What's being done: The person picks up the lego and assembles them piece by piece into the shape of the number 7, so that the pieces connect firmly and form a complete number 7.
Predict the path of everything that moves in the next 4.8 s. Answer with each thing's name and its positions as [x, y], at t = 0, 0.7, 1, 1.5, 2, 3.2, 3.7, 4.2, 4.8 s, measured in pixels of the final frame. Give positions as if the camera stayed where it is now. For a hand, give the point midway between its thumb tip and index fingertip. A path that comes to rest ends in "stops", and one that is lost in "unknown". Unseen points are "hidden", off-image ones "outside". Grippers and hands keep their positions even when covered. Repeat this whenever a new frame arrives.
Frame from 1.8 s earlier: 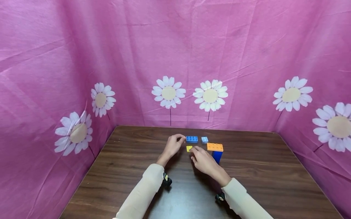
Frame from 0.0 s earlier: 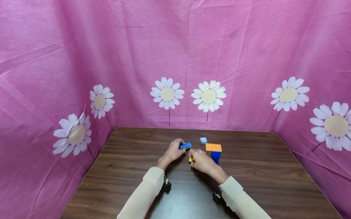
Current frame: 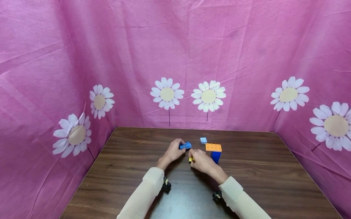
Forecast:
long blue lego brick: [186, 146] [187, 144] [187, 142] [187, 140] [188, 139] [191, 142] stops
small yellow lego plate: [191, 160] [185, 156] [185, 153] [186, 145] stops
left hand: [189, 148] [188, 142] [187, 140] [187, 140] [189, 144] stops
right hand: [194, 163] [187, 157] [187, 154] [190, 146] stops

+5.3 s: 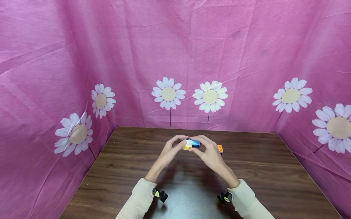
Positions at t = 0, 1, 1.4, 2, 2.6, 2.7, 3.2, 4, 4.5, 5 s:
long blue lego brick: [193, 144] [192, 143] [192, 143] [197, 143] [202, 143] [202, 143] [199, 144] [193, 145] stops
dark blue lego column with orange top plate: [220, 150] [213, 153] [215, 156] [216, 155] [215, 156] [213, 157] [207, 156] [202, 156] stops
left hand: [191, 141] [198, 143] [198, 144] [202, 144] [208, 144] [208, 144] [204, 145] [201, 141] [204, 145] [204, 146]
right hand: [193, 146] [202, 145] [216, 146] [222, 149] [220, 151] [219, 152] [211, 151] [206, 150] stops

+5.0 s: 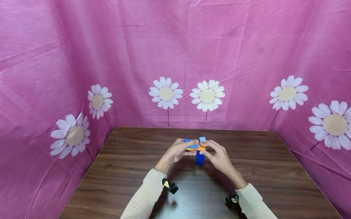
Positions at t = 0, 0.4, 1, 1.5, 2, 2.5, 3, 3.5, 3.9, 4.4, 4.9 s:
right hand: [204, 150] [204, 150] [204, 151] [204, 151] [204, 151] [203, 150] [205, 150] [213, 137] [209, 137] [208, 143] [209, 148]

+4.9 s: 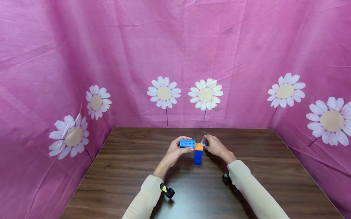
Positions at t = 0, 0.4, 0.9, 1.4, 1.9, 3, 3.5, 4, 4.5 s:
small pale blue lego brick: [204, 144] [205, 144] [205, 145] [204, 142] [203, 138] [201, 137] [198, 138] stops
right hand: [208, 146] [208, 146] [207, 146] [207, 144] [206, 141] [203, 139] [201, 140] stops

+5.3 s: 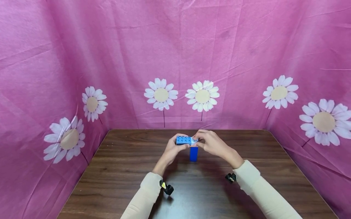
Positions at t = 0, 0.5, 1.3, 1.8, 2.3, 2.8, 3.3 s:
left hand: [192, 142] [192, 142] [192, 142] [188, 141] [187, 141] [184, 137] [184, 140]

